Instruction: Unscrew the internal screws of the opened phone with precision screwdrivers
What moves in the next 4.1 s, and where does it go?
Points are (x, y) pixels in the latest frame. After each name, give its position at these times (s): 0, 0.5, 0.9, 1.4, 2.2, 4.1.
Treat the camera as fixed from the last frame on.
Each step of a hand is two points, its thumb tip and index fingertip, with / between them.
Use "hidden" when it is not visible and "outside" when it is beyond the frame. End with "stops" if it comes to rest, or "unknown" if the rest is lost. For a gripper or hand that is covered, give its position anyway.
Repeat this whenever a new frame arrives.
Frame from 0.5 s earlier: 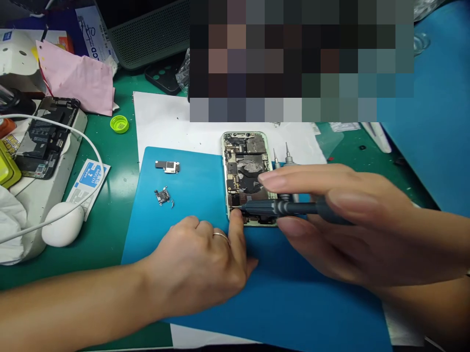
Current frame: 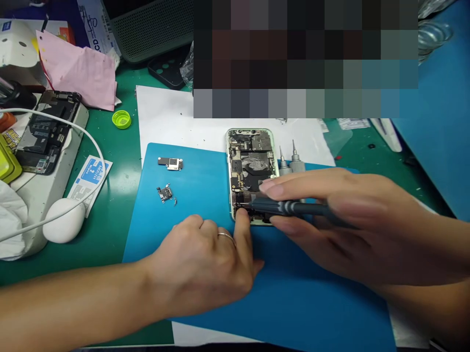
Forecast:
dark gray precision screwdriver: hidden (364, 185) (402, 180) (410, 174) (364, 184) (323, 213)
left hand: (258, 253)/(246, 213) (256, 231)/(243, 223) (252, 218)/(249, 198) (248, 221)/(236, 225) (244, 236)/(222, 241) (258, 250)/(238, 222)

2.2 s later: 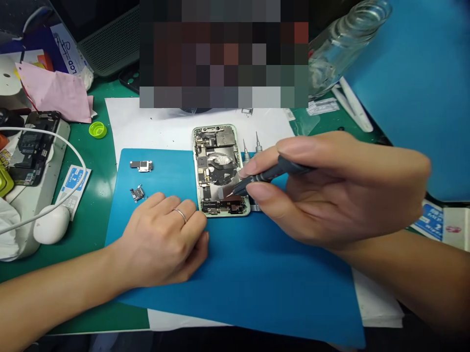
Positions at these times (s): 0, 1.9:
dark gray precision screwdriver: (263, 177) (237, 204)
left hand: (207, 229)/(191, 235) (216, 241)/(204, 217)
right hand: (248, 179)/(252, 161) (232, 201)/(229, 201)

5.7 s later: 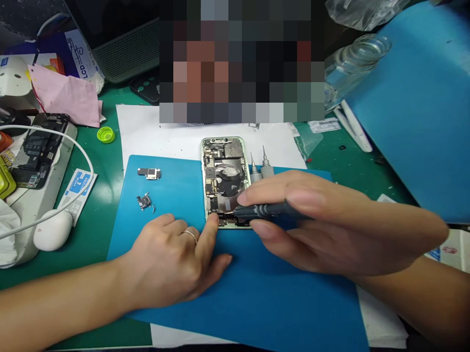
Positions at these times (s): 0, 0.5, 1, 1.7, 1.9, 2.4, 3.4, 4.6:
dark gray precision screwdriver: (267, 210) (263, 227) (259, 244) (301, 194) (304, 195) (302, 195) (291, 197) (292, 196)
left hand: (229, 255)/(216, 217) (215, 238)/(224, 209) (197, 231)/(212, 233) (215, 222)/(220, 222) (219, 224)/(217, 226) (224, 230)/(219, 222) (214, 225)/(216, 226) (218, 228)/(218, 222)

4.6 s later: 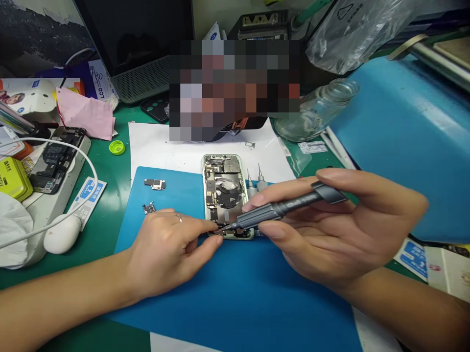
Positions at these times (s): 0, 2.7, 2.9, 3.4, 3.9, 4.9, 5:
left hand: (219, 237)/(219, 231) (229, 262)/(221, 234) (227, 261)/(218, 241) (226, 258)/(218, 242) (224, 257)/(215, 246) (226, 259)/(218, 242) (229, 261)/(220, 240)

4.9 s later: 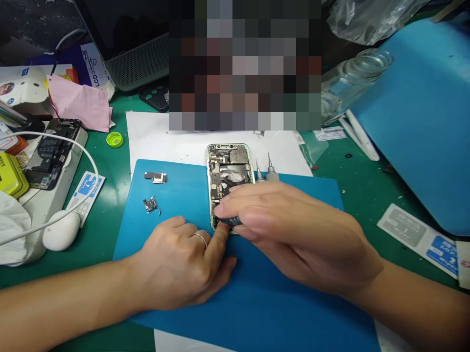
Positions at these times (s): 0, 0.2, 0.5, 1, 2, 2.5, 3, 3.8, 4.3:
light gray precision screwdriver: (256, 186) (256, 186) (256, 186) (256, 186) (256, 186) (256, 186) (256, 186) (332, 319) (276, 275)
left hand: (233, 256)/(223, 237) (235, 258)/(225, 235) (232, 255)/(221, 237) (231, 256)/(227, 226) (233, 256)/(223, 222) (229, 250)/(219, 220) (226, 248)/(215, 222) (245, 290)/(250, 237) (245, 291)/(223, 261)
right hand: (245, 223)/(229, 230) (240, 220)/(226, 224) (237, 219)/(225, 222) (286, 210)/(286, 210) (287, 228)/(278, 204) (301, 215)/(285, 190) (280, 222)/(273, 215) unknown

